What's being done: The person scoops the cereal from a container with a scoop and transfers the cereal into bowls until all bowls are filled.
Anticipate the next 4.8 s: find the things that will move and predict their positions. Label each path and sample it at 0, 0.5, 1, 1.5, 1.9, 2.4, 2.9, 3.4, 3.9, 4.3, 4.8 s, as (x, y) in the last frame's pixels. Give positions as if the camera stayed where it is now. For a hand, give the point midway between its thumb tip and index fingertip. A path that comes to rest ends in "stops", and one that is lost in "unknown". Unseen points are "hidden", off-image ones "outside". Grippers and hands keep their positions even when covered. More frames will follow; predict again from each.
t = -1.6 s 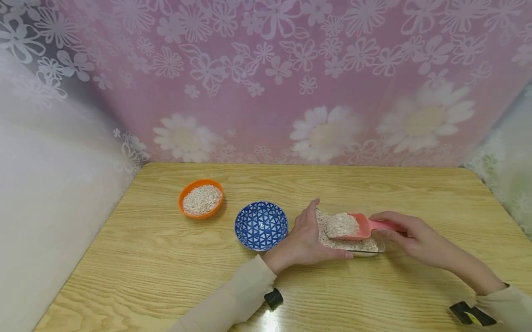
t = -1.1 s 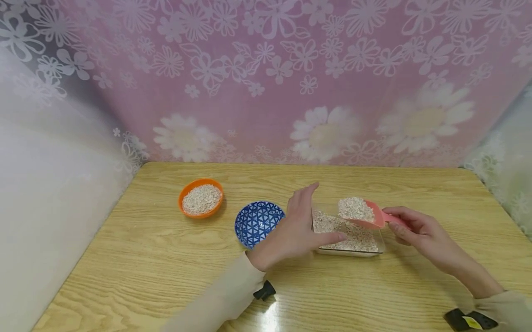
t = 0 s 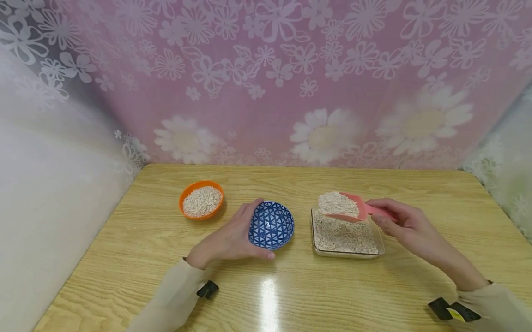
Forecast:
pink plastic scoop: (352, 207) (322, 209) (291, 216) (288, 215) (289, 214) (292, 214) (318, 212) (346, 224) (358, 232) (374, 226) (378, 228)
left hand: (274, 225) (280, 223) (279, 223) (279, 223) (279, 223) (275, 224) (268, 223) (287, 214) (319, 224) (340, 227) (343, 224)
right hand: (373, 212) (343, 213) (311, 213) (304, 211) (305, 212) (311, 213) (341, 212) (368, 222) (378, 226) (393, 222) (389, 219)

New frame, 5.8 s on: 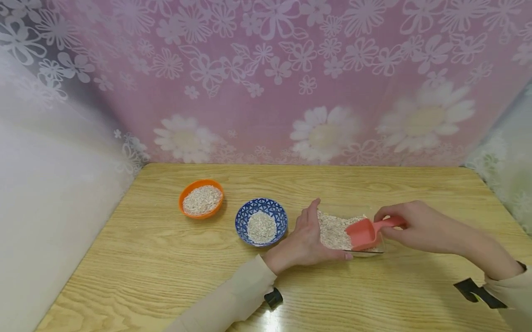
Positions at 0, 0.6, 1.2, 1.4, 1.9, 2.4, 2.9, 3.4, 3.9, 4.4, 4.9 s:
pink plastic scoop: (365, 233) (352, 235) (343, 231) (347, 231) (355, 225) (368, 209) (365, 204) (349, 196) (328, 195) (307, 197) (285, 209)
right hand: (380, 228) (369, 236) (360, 232) (364, 232) (376, 226) (390, 213) (386, 209) (371, 201) (351, 199) (328, 201) (305, 208)

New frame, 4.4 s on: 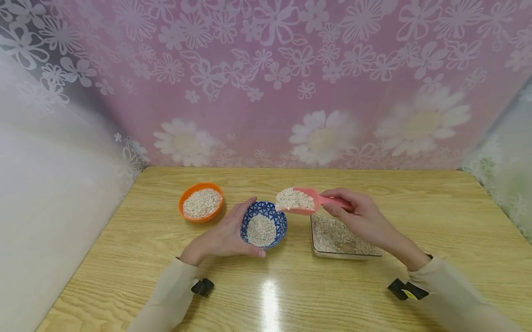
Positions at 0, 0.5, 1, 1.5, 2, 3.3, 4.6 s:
pink plastic scoop: (307, 200) (284, 212) (272, 212) (281, 213) (282, 213) (317, 206) (374, 218)
left hand: (266, 223) (266, 223) (266, 223) (267, 223) (267, 223) (289, 213) (339, 226)
right hand: (327, 204) (304, 211) (288, 209) (295, 208) (298, 209) (340, 208) (387, 216)

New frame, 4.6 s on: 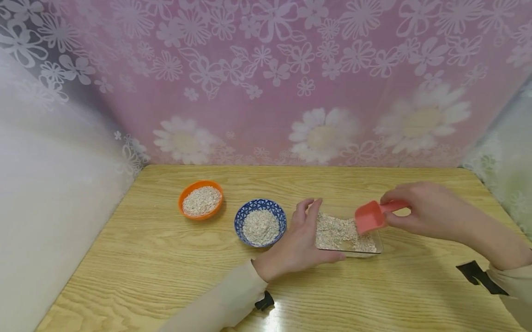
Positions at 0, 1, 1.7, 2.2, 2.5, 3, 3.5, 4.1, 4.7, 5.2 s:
pink plastic scoop: (373, 216) (363, 220) (352, 224) (339, 224) (337, 226) (343, 227) (353, 221) (363, 208) (353, 202) (335, 201)
left hand: (338, 224) (336, 225) (335, 224) (335, 224) (335, 224) (335, 224) (336, 224) (337, 216) (303, 201) (275, 205)
right hand: (386, 214) (375, 216) (371, 224) (359, 223) (355, 224) (361, 226) (376, 221) (383, 212) (374, 206) (357, 204)

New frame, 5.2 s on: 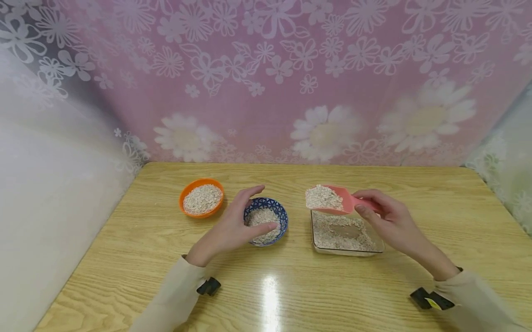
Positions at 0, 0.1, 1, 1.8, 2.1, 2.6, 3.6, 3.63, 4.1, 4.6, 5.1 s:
pink plastic scoop: (338, 200) (334, 200) (299, 203) (279, 211) (277, 213) (280, 211) (295, 204) (296, 204) (331, 201) (361, 218) (371, 222)
left hand: (277, 204) (273, 204) (267, 217) (266, 218) (266, 218) (267, 218) (266, 214) (266, 213) (276, 208) (314, 218) (340, 224)
right hand: (360, 203) (356, 203) (321, 204) (295, 210) (291, 211) (298, 209) (317, 205) (319, 205) (354, 203) (383, 217) (390, 221)

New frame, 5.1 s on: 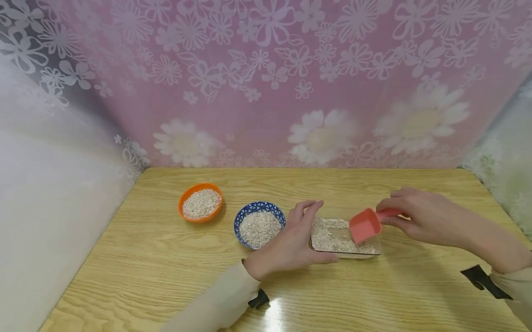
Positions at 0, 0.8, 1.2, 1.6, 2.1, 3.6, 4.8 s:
pink plastic scoop: (367, 224) (372, 227) (359, 235) (345, 238) (337, 231) (365, 211) (367, 205)
left hand: (336, 226) (339, 226) (336, 226) (336, 226) (335, 227) (335, 227) (287, 214)
right hand: (385, 222) (384, 220) (370, 228) (361, 237) (355, 231) (386, 217) (390, 213)

